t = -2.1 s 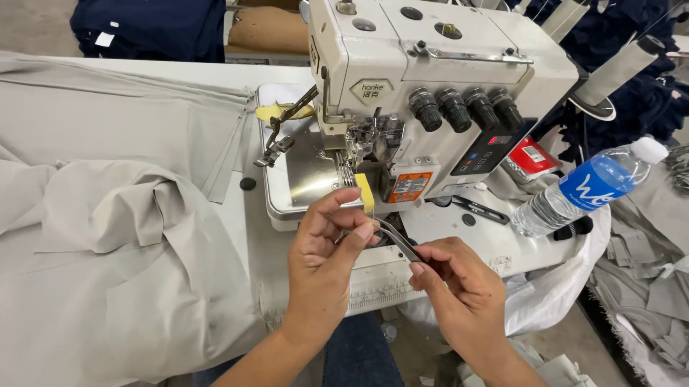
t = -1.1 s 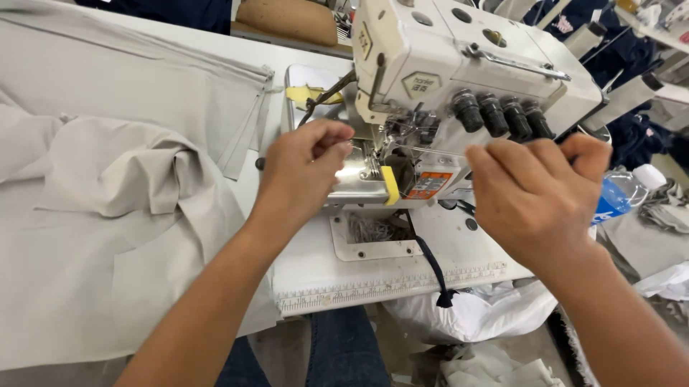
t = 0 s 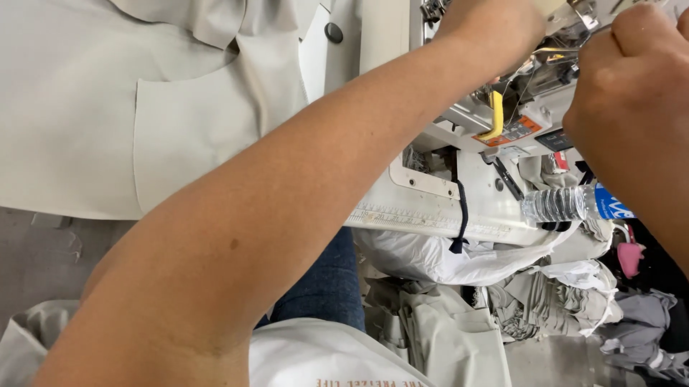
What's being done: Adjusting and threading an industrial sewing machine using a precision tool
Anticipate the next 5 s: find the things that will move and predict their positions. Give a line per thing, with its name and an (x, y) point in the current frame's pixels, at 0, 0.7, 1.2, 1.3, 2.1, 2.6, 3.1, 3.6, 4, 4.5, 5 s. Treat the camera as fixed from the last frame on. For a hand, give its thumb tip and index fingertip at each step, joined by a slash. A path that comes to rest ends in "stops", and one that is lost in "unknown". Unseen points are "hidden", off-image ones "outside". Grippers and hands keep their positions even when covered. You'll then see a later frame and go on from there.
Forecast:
curved metal tweezers: (562, 51) (562, 43) (558, 46) (563, 52) (642, 138) (644, 169) (554, 152) (520, 173) (505, 182) (490, 192) (502, 197)
thin white thread: hidden hidden hidden hidden hidden hidden hidden hidden (463, 166) (530, 142) hidden
left hand: (516, 42)/(517, 54) (512, 39)/(523, 39) (508, 29)/(520, 25) (511, 33)/(514, 30) (506, 34)/(517, 47) (507, 32)/(492, 46) (461, 197)/(448, 202) (474, 185)/(493, 171) (491, 295)/(471, 292) (516, 192)/(513, 219) (482, 145)/(488, 167)
right hand: (628, 63)/(619, 100) (618, 65)/(616, 110) (605, 77)/(608, 84) (613, 73)/(612, 94) (653, 154)/(653, 138) (647, 177)/(650, 159) (486, 144)/(471, 127) (438, 236)/(421, 224) (446, 296)/(433, 288) (496, 194)/(498, 184) (520, 197)/(520, 190)

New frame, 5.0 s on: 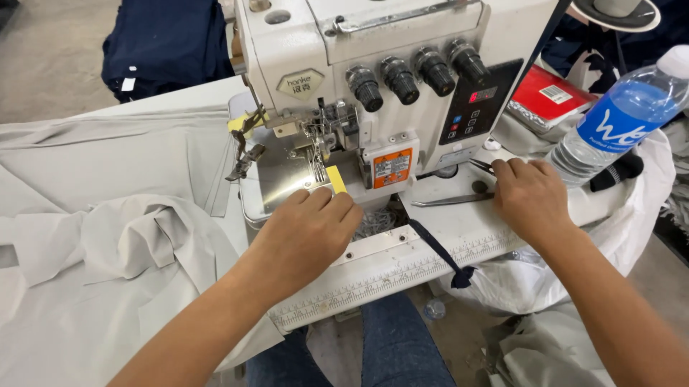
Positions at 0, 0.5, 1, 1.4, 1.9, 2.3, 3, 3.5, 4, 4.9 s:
curved metal tweezers: (458, 200) (458, 200) (458, 200) (458, 200) (460, 208) (399, 267) (349, 253) (373, 240) (316, 250) (357, 267)
black thread snips: (487, 168) (389, 218) (386, 219) (439, 194) (489, 169) stops
thin white thread: hidden hidden hidden hidden hidden (326, 202) (315, 215) (301, 217) (288, 219) (295, 205)
left hand: (324, 212)/(341, 223) (363, 214)/(364, 216) (370, 211)/(367, 218) (350, 211)/(354, 211) (317, 222)/(326, 222) (311, 219)/(320, 214) (310, 224)/(320, 215) (276, 252)/(275, 215) (306, 255)/(319, 247) (324, 242)/(336, 241)
right hand: (507, 179)/(500, 174) (389, 225)/(391, 216) (393, 224)/(397, 218) (492, 183)/(484, 171) (476, 216)/(471, 208) (399, 276)/(393, 260) (354, 265)/(356, 257) (379, 246)/(373, 241) (347, 263)/(347, 267) (365, 255)/(369, 243)

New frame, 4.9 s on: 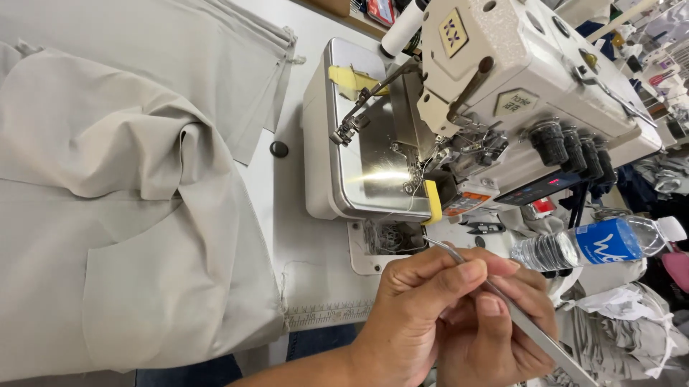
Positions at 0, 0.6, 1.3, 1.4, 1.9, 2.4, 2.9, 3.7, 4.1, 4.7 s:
curved metal tweezers: (515, 312) (523, 198) (486, 173) (485, 173) (485, 173) (488, 173) (489, 174) (520, 182) (504, 173) (499, 169)
thin white thread: (415, 204) (415, 172) (411, 172) (410, 172) (410, 171) (409, 171) (408, 171) (419, 181) (411, 182) (409, 181)
left hand: (479, 269)/(495, 274) (400, 283)/(408, 259) (397, 287)/(400, 272) (397, 286)/(400, 272) (398, 285)/(398, 276) (400, 288)/(398, 278) (400, 289)/(397, 280) (406, 288)/(408, 269) (403, 286)/(405, 270) (400, 287)/(401, 273)
right hand: (490, 293)/(494, 281) (479, 168)/(481, 184) (464, 154)/(463, 168) (463, 153)/(463, 167) (462, 151)/(461, 168) (462, 152)/(459, 167) (463, 154)/(460, 167) (469, 153)/(465, 172) (464, 147)/(463, 162) (467, 148)/(464, 164)

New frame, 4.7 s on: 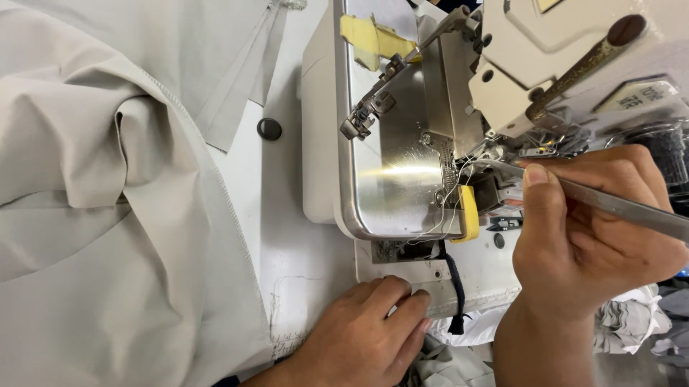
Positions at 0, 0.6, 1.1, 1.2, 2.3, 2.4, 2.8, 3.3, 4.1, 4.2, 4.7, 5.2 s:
curved metal tweezers: (592, 198) (589, 198) (590, 200) (591, 199) outside outside (529, 276) stops
black thread snips: (504, 224) (504, 224) (504, 224) (504, 224) (504, 224) (504, 224) (504, 224) (496, 226) (454, 327) (472, 351) (494, 351) (580, 297)
thin white thread: (449, 193) (450, 193) (450, 193) (450, 193) (581, 338) (596, 355) (487, 273) (494, 253) (503, 269) (506, 272) (504, 274) (524, 291)
left hand: (424, 322)/(425, 302) (422, 322)/(423, 305) (423, 322)/(423, 305) (423, 321)/(423, 305) (620, 382)/(614, 379) (595, 372)/(594, 374) (507, 319)/(499, 328) (500, 301)/(484, 301) (529, 313)/(516, 313) (530, 316)/(516, 315) (522, 318)/(512, 318) (534, 328)/(527, 325)
right hand: (540, 158)/(532, 178) (546, 160)/(537, 177) (543, 161)/(535, 174) (544, 162)/(535, 175) outside outside (535, 273)/(539, 280) (519, 246)/(507, 233) (458, 337)/(440, 336) (468, 328)/(451, 356) (490, 316)/(469, 351) (552, 299)/(538, 296)

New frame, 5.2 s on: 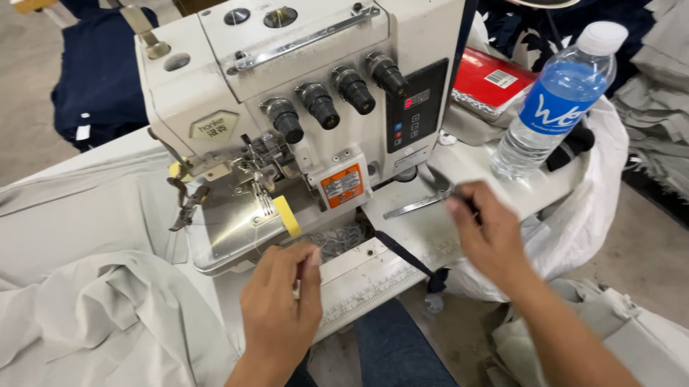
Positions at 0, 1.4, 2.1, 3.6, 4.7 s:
curved metal tweezers: (420, 204) (425, 226) (357, 287) (333, 337) (321, 316)
black thread snips: (452, 191) (423, 164) stops
thin white thread: (269, 239) (267, 222) (267, 257) (245, 271) (247, 260)
left hand: (315, 254)/(317, 254) (277, 247)/(278, 242) (272, 247)/(275, 241) (244, 274)/(248, 269) (217, 269)/(244, 256)
right hand: (450, 206)/(447, 209) (413, 236)/(403, 216) (341, 303)/(334, 276) (311, 321)/(295, 313) (322, 313)/(310, 305)

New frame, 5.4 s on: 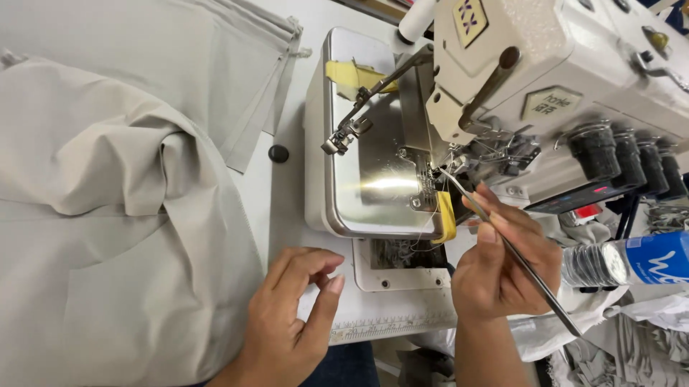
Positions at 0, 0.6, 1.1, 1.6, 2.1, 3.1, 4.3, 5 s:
right hand: (488, 227)/(491, 220) (484, 220)/(488, 213) (482, 222)/(489, 215) (480, 222)/(484, 214) (479, 217)/(481, 208) (483, 218)/(489, 212) (479, 214)/(484, 207) (487, 217)/(489, 211)

